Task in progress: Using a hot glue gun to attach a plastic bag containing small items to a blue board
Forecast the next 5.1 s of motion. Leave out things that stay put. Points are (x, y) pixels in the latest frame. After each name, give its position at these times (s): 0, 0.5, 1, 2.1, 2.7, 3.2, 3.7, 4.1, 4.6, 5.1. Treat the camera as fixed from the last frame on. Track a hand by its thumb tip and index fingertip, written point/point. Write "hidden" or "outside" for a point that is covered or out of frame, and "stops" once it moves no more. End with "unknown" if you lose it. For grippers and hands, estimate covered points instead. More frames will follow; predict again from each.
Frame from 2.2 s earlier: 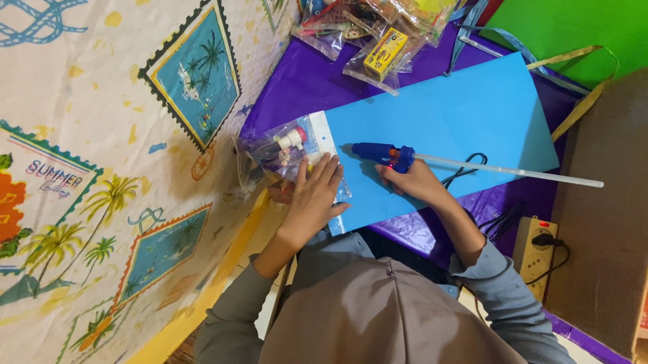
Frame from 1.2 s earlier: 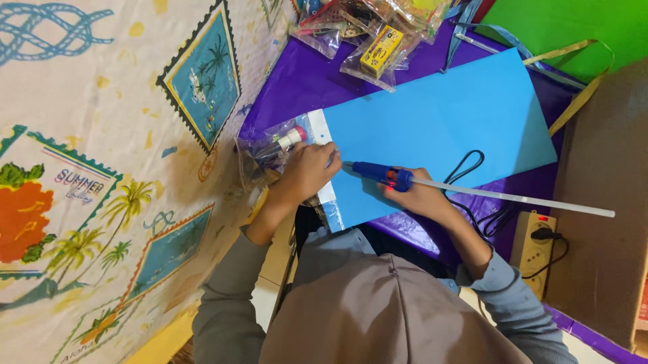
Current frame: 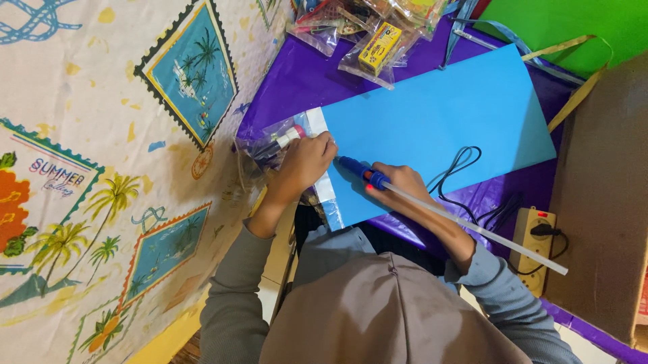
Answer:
blue hot glue gun: (364, 173) (364, 176) (364, 176) (364, 176) (367, 162) (380, 164) (403, 150) (397, 161) (394, 166) (394, 169)
left hand: (331, 142)/(329, 148) (330, 142)/(328, 150) (330, 142)/(328, 154) (331, 143)/(328, 152) (331, 143)/(329, 152) (333, 150)/(330, 156) (340, 176)/(340, 163) (345, 183)/(341, 166) (343, 189)/(337, 163) (342, 192)/(335, 164)
right hand: (365, 190)/(371, 177) (366, 192)/(374, 183) (367, 195)/(373, 180) (362, 191)/(371, 176) (362, 183)/(374, 177) (382, 180)/(393, 181) (394, 168)/(404, 185) (385, 179)/(398, 194) (383, 182)/(390, 195) (381, 184)/(388, 197)

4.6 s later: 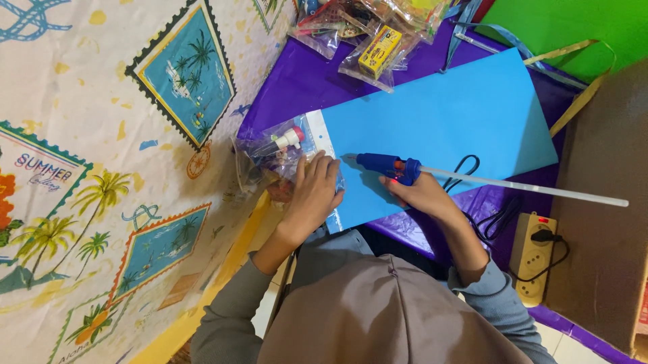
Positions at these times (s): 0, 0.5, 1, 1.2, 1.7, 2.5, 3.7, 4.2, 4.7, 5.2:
blue hot glue gun: (393, 167) (393, 170) (390, 177) (384, 181) (368, 183) (364, 186) stops
left hand: (342, 189)/(337, 163) (341, 192)/(335, 164) (336, 180)/(333, 168) (336, 173)/(332, 168) (334, 164)/(329, 167) stops
right hand: (382, 182)/(388, 195) (380, 184)/(387, 198) (378, 192)/(385, 200) (376, 197)/(385, 199) (364, 197)/(369, 185) (362, 200)/(369, 188) (365, 203)/(372, 192) (366, 204)/(374, 193) (363, 204)/(372, 195) (359, 199)/(374, 198)

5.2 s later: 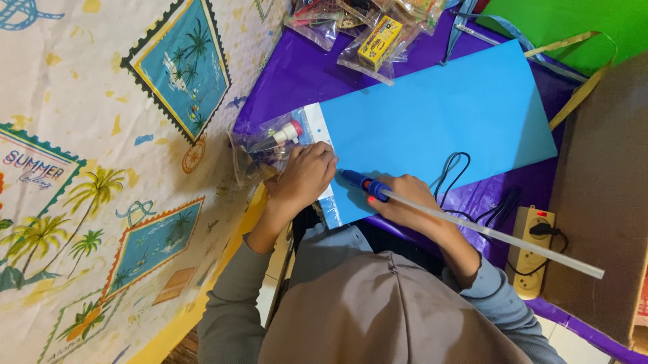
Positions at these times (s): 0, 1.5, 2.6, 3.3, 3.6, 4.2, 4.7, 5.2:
blue hot glue gun: (368, 184) (400, 169) (394, 178) (393, 180) (396, 185) (385, 191) (376, 191) (375, 192)
left hand: (337, 160)/(332, 166) (335, 183)/(334, 169) (333, 186)/(334, 168) (337, 184)/(337, 169) (340, 186)/(337, 169) (343, 168)/(335, 169) stops
right hand: (362, 197)/(377, 195) (393, 185)/(397, 194) (384, 194)/(384, 199) (385, 197)/(387, 197) (389, 201)/(388, 196) (377, 207)/(378, 193) stops

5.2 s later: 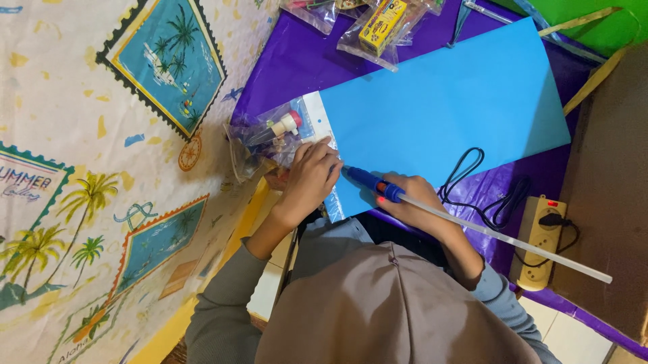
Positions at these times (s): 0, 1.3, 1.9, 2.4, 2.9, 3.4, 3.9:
blue hot glue gun: (378, 185) (379, 189) (378, 188) (373, 188) (394, 189) (395, 189) (397, 185)
left hand: (345, 162)/(337, 165) (345, 162)/(337, 165) (344, 163)/(336, 168) (344, 172)/(340, 169) (340, 185)/(342, 168) (341, 182)/(343, 171) (334, 184)/(343, 174)
right hand: (375, 202)/(379, 181) (376, 203)/(382, 189) (377, 206)/(384, 193) (371, 207)/(391, 203) (387, 208)/(404, 205) (390, 209)/(400, 203) (388, 203)/(395, 197)

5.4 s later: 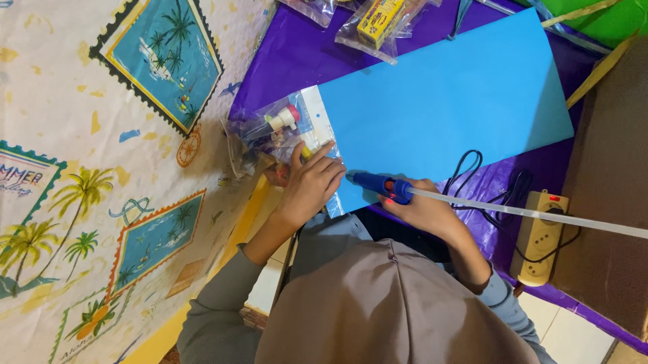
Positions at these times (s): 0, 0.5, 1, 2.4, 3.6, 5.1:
blue hot glue gun: (386, 186) (382, 188) (382, 188) (375, 184) (396, 165) (404, 157)
left hand: (345, 171)/(344, 169) (346, 170)/(343, 171) (346, 171)/(343, 171) (343, 175)/(343, 175) (337, 193)/(343, 178) (317, 155)/(323, 134)
right hand: (375, 201)/(385, 193) (372, 203)/(381, 184) (373, 204)/(380, 190) (372, 204)/(391, 198) (429, 176)/(407, 156) (340, 188)/(330, 168)

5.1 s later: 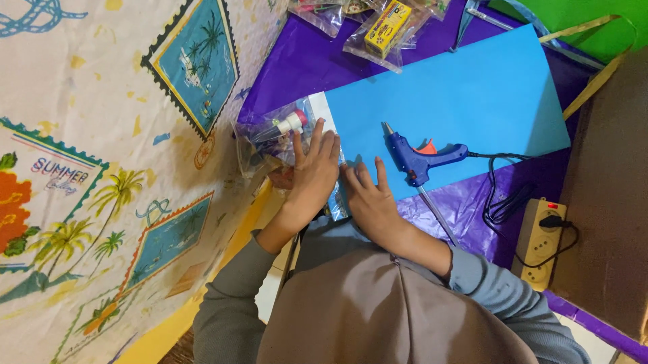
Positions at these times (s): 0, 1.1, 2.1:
right hand: (353, 189)/(343, 170) (366, 188)/(353, 177) (362, 175)/(346, 161)

